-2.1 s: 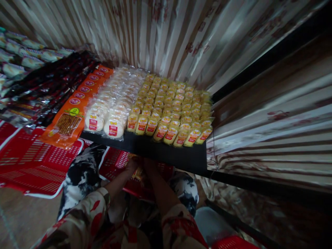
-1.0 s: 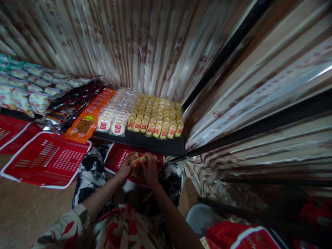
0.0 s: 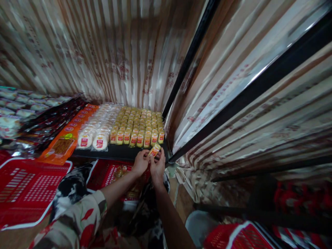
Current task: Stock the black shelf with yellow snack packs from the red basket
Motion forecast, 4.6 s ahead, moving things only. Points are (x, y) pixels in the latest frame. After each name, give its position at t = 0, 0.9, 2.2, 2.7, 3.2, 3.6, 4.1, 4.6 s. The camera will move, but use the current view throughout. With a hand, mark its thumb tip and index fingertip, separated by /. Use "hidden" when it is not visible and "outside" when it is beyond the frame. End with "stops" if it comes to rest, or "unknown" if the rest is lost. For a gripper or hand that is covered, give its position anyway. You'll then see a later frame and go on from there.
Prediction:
yellow snack pack: (155, 151) (164, 142) (161, 141) stops
left hand: (150, 155)/(151, 153) (161, 145)/(164, 144) unknown
right hand: (153, 155)/(162, 148) (162, 147)/(169, 140) (130, 184)/(128, 183) (125, 188)/(124, 184) (127, 186)/(126, 185) (126, 182)/(125, 180) (121, 180)/(123, 176) (122, 182)/(123, 172)

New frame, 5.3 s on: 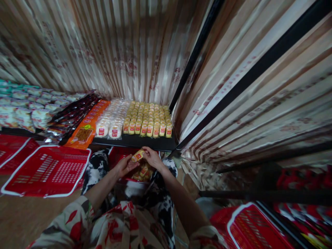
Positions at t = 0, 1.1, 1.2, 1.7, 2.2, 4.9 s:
yellow snack pack: (138, 156) (159, 142) (161, 140) (164, 135) stops
left hand: (132, 155)/(137, 158) (158, 140)/(158, 137) (161, 138)/(161, 135) (161, 142)/(165, 138) (161, 143)/(166, 140) (140, 162)/(141, 164)
right hand: (143, 154)/(141, 149) (159, 146)/(162, 139) (161, 144)/(164, 138) (164, 139)/(167, 136) (165, 141)/(165, 136) (141, 165)/(142, 153)

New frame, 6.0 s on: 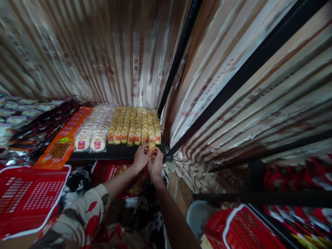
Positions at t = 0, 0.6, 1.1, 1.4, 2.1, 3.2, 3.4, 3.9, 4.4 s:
yellow snack pack: (151, 147) (146, 142) (146, 143) (146, 143) (146, 141) (146, 140) stops
left hand: (149, 151)/(149, 147) (143, 144)/(143, 142) (143, 144)/(141, 141) (145, 149)/(143, 146) (144, 146)/(144, 146) (144, 145)/(146, 144) (143, 145)/(146, 144) (142, 138)/(146, 137) (152, 125)/(153, 123)
right hand: (151, 156)/(154, 148) (148, 151)/(149, 143) (152, 150)/(151, 142) (151, 150)/(150, 145) (151, 148)/(153, 140) (152, 146)/(153, 139) (150, 143)/(154, 137) (147, 141)/(153, 134) (146, 140)/(152, 134)

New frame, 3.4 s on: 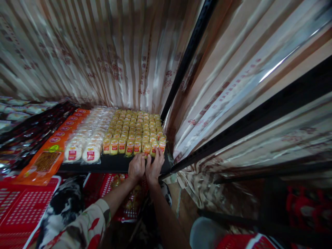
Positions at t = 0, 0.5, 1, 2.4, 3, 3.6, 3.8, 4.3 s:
left hand: (142, 157)/(146, 155) (142, 151)/(146, 148) (154, 134)/(155, 130) (157, 131)/(158, 126) (144, 162)/(150, 157) (151, 164)/(154, 159) (151, 163)/(154, 159) (149, 162)/(151, 158)
right hand: (151, 156)/(156, 148) (147, 152)/(154, 145) (147, 152)/(154, 144) (146, 152)/(153, 144) (149, 154)/(153, 145) (161, 153)/(166, 144) (161, 152)/(164, 144) (162, 145)/(165, 141)

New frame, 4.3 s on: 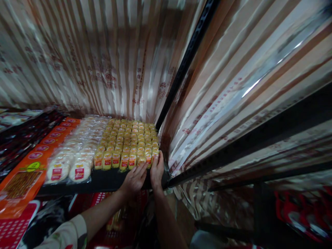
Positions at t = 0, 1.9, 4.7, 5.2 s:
left hand: (145, 177)/(147, 172) (163, 141)/(162, 141) (105, 201)/(108, 201) (106, 200)/(107, 201)
right hand: (158, 157)/(160, 152) (158, 150)/(158, 143) unknown

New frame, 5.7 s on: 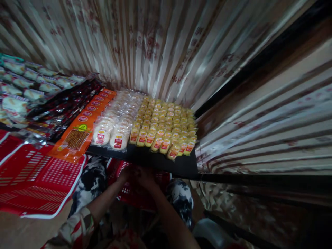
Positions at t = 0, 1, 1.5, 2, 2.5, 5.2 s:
yellow snack pack: hidden (167, 165) (188, 162) (190, 152) stops
right hand: (137, 174)/(135, 171) (176, 172)/(178, 164) (186, 167)/(192, 160) (189, 157)/(195, 152) (189, 156)/(195, 150) (141, 179)/(139, 175)

